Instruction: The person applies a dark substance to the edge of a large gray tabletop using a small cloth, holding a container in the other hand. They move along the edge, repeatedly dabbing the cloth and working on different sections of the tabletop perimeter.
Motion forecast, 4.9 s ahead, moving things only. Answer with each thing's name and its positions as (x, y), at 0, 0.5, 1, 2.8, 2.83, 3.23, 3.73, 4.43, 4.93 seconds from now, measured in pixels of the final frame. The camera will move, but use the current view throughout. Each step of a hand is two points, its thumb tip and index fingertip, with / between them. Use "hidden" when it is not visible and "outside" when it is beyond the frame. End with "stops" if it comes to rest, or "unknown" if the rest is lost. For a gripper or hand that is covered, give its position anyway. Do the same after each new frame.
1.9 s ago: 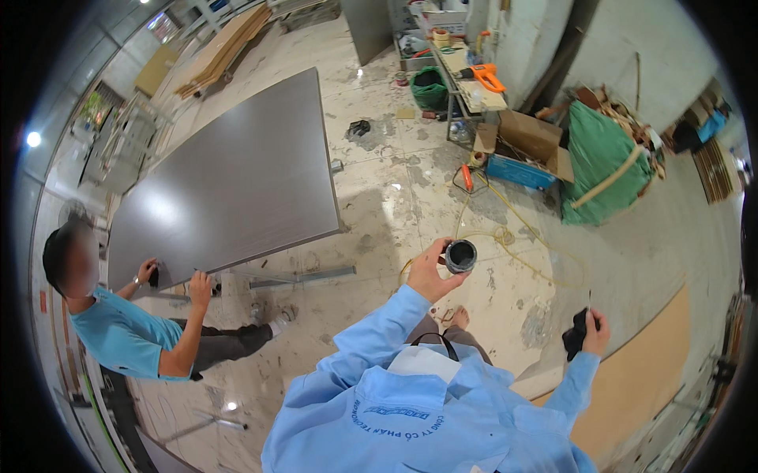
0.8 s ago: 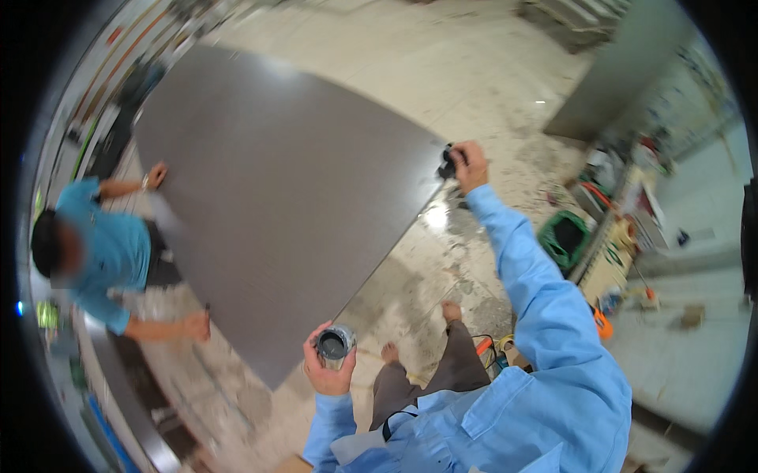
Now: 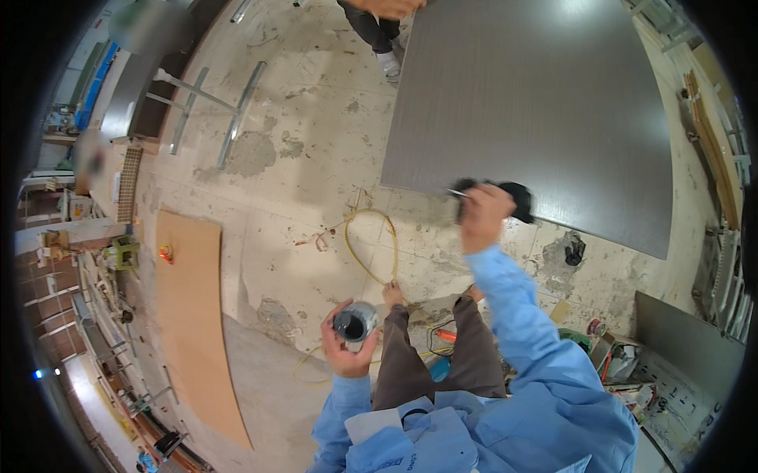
small jar of dark paint: (353, 324) (313, 337) (333, 316) (516, 333) (516, 334) (516, 333) (517, 338) (522, 336) (528, 334)
black cloth: (507, 199) (383, 93) (435, 328) (636, 358) (641, 357) (658, 375) (588, 417) (652, 384) (617, 380)
thin white applicator swab: (458, 194) (363, 74) (411, 311) (545, 361) (548, 360) (563, 368) (563, 378) (564, 381) (580, 379)
left hand: (377, 330)/(342, 305) (332, 342)/(302, 322) (353, 322)/(325, 297) (517, 349)/(517, 317) (517, 349)/(516, 317) (519, 347)/(516, 315) (522, 351)/(518, 324) (525, 349)/(525, 322) (532, 352)/(529, 318)
right hand: (462, 197)/(464, 192) (369, 89)/(370, 84) (422, 311)/(425, 307) (569, 367)/(566, 357) (574, 367)/(571, 356) (583, 372)/(586, 369) (579, 383)/(585, 376) (589, 390)/(587, 388) (595, 387)/(601, 386)

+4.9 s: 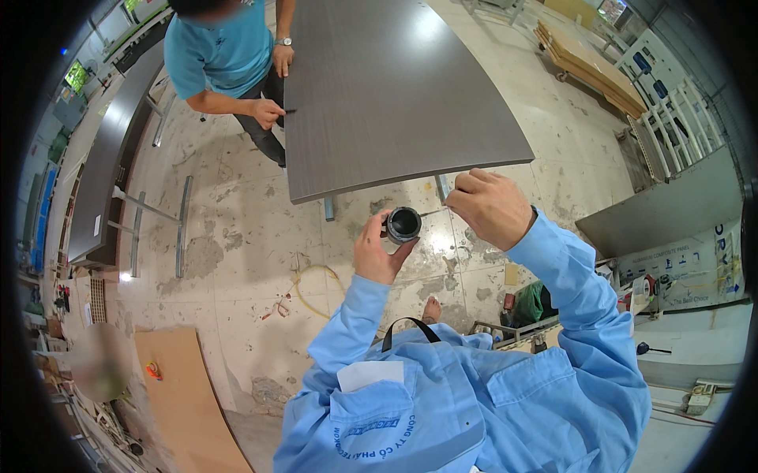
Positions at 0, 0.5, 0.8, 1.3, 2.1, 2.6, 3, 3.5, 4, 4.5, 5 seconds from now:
small jar of dark paint: (402, 225) (400, 226) (419, 235) (445, 243) (450, 242) (449, 246) (451, 247) (450, 248) (449, 249) (446, 252) (442, 256)
black cloth: (498, 217) (503, 245) (526, 217) (510, 183) (506, 184) (514, 183) (516, 185) (518, 186) (512, 186) (501, 197) (504, 195)
thin white applicator swab: (434, 212) (484, 220) (532, 199) (524, 165) (518, 167) (523, 163) (518, 168) (523, 167) (513, 169) (503, 171) (509, 168)
left hand: (416, 238)/(392, 213) (417, 238)/(394, 209) (428, 249)/(415, 220) (451, 258)/(442, 227) (457, 258)/(448, 227) (455, 262)/(446, 231) (458, 262)/(448, 232) (457, 263)/(447, 233) (456, 265)/(447, 236) (453, 268)/(445, 237) (450, 272)/(441, 241)
right hand: (454, 213)/(454, 207) (500, 226)/(500, 221) (531, 207)/(531, 207) (520, 172)/(519, 174) (515, 173)/(514, 175) (521, 175)/(521, 175) (519, 175)/(518, 175) (521, 176)/(520, 175) (513, 178)/(513, 177) (510, 178)/(509, 178) (507, 181)/(507, 180)

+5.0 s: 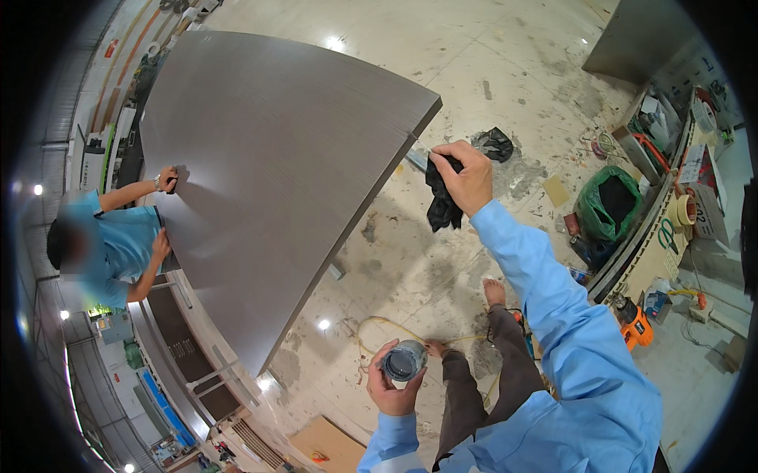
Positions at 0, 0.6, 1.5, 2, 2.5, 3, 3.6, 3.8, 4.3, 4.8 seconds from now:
small jar of dark paint: (403, 362) (394, 373) (390, 381) (380, 389) (376, 396) (365, 405) (354, 413) (347, 416) (344, 421) (335, 424)
black cloth: (443, 195) (397, 256) (392, 243) (362, 283) (365, 293) (353, 312) (320, 334) (330, 345) (322, 349) (311, 370)
thin white applicator swab: (419, 144) (368, 226) (350, 251) (342, 264) (347, 244) (330, 274) (299, 327) (309, 305) (300, 315) (290, 345)
left hand: (427, 368)/(389, 347) (419, 377)/(383, 362) (413, 386)/(376, 371) (402, 391)/(365, 378) (395, 398)/(364, 385) (384, 407)/(351, 397) (371, 414)/(343, 404) (364, 417)/(337, 407) (359, 424)/(333, 414) (350, 425)/(324, 416)
right hand: (432, 168)/(431, 166) (391, 219)/(389, 215) (381, 230)/(379, 224) (360, 264)/(359, 260) (358, 261)/(359, 256) (339, 287)/(340, 283) (315, 329)/(314, 326) (319, 317)/(318, 314) (307, 328)/(307, 326) (297, 350)/(296, 348)

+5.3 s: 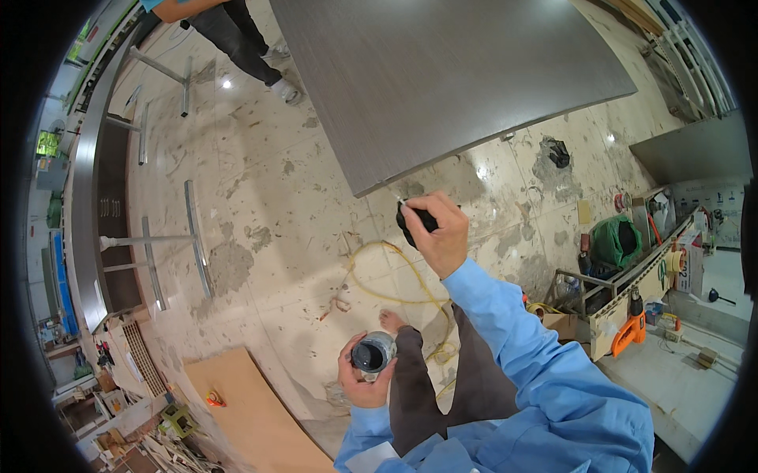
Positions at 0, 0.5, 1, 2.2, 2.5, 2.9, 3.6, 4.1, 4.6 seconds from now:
small jar of dark paint: (372, 354) (346, 357) (339, 356) (341, 359) (336, 361) (337, 362) (288, 362) (202, 268) (191, 149)
black cloth: (413, 222) (427, 222) (391, 246) (392, 235) (394, 251) (407, 237) (390, 305) (326, 149) (312, 83)
thin white applicator swab: (394, 195) (447, 170) (399, 195) (377, 206) (378, 200) (381, 201) (378, 260) hidden hidden
left hand: (397, 360)/(357, 337) (369, 365)/(333, 340) (364, 365)/(327, 339) (362, 368)/(327, 342) (361, 368)/(324, 344) (360, 369)/(324, 347) (311, 370)/(273, 347) (220, 277)/(194, 252) (201, 153)/(190, 137)
right hand: (415, 208)/(419, 203) (441, 193)/(445, 190) (401, 211)/(405, 208) (393, 217)/(394, 212) (394, 212)/(394, 207) (399, 207)/(398, 203) (386, 270)/(390, 268) (323, 149)/(323, 141) (311, 65)/(310, 61)

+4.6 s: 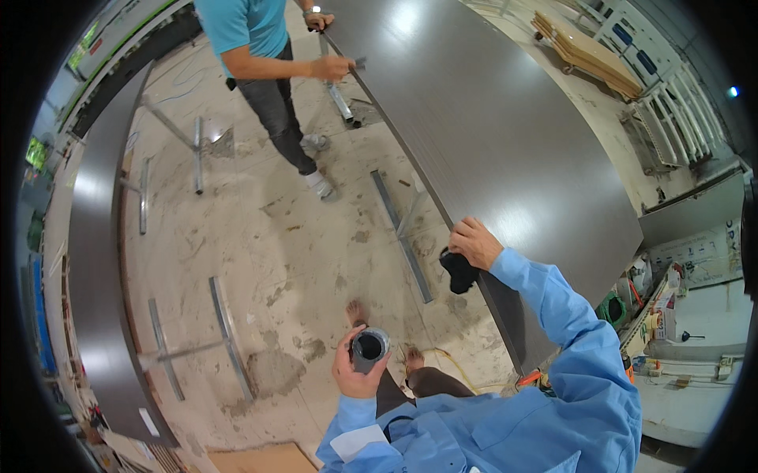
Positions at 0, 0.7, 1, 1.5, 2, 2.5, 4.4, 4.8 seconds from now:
small jar of dark paint: (368, 348) (330, 266) (335, 279) (349, 344) (363, 358) (358, 353) (351, 351) (349, 349)
black cloth: (458, 271) (434, 218) (440, 240) (460, 396) (485, 380) (483, 373) (485, 377) (470, 360)
thin white applicator swab: hidden hidden hidden (489, 385) (508, 373) (507, 364) (511, 374) (502, 355)
left hand: (388, 354)/(359, 331) (342, 283)/(328, 248) (347, 299)/(337, 261) (353, 362)/(358, 327) (358, 374)/(377, 346) (351, 369)/(371, 341) (347, 368)/(363, 339) (344, 365)/(360, 337)
right hand: (452, 248)/(453, 245) (435, 199)/(436, 199) (446, 239)/(447, 236) (479, 392)/(481, 393) (499, 378)/(500, 379) (499, 372)/(500, 373) (501, 376)/(502, 378) (493, 360)/(495, 361)

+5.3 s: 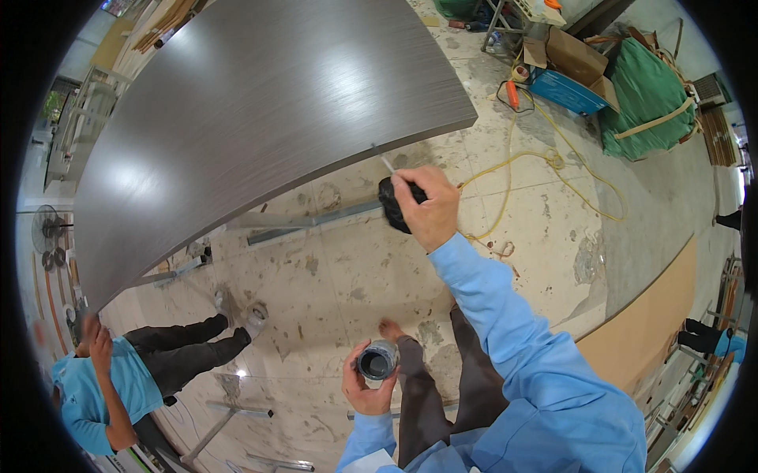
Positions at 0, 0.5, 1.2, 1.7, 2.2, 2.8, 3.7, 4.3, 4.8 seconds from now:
small jar of dark paint: (377, 362) (368, 368) (371, 364) (375, 361) (376, 361) (376, 362) (316, 358) (318, 331) (344, 316)
black cloth: (397, 203) (392, 215) (429, 191) (425, 202) (462, 191) (399, 207) (302, 288) (319, 351) (359, 327)
thin white applicator swab: (386, 163) (409, 156) (435, 150) (432, 149) (472, 141) (396, 165) (281, 247) (303, 339) (339, 320)
left hand: (400, 367)/(362, 347) (392, 373)/(353, 355) (395, 371)/(355, 350) (397, 368)/(360, 346) (398, 368)/(361, 346) (398, 368)/(361, 347) (333, 359)/(303, 347) (330, 338)/(299, 322) (356, 328)/(326, 307)
right hand: (401, 182)/(404, 176) (413, 169)/(413, 167) (441, 165)/(443, 163) (439, 168)/(442, 164) (475, 155)/(473, 153) (406, 184)/(407, 179) (296, 256)/(296, 248) (326, 347)/(316, 342) (359, 324)/(358, 322)

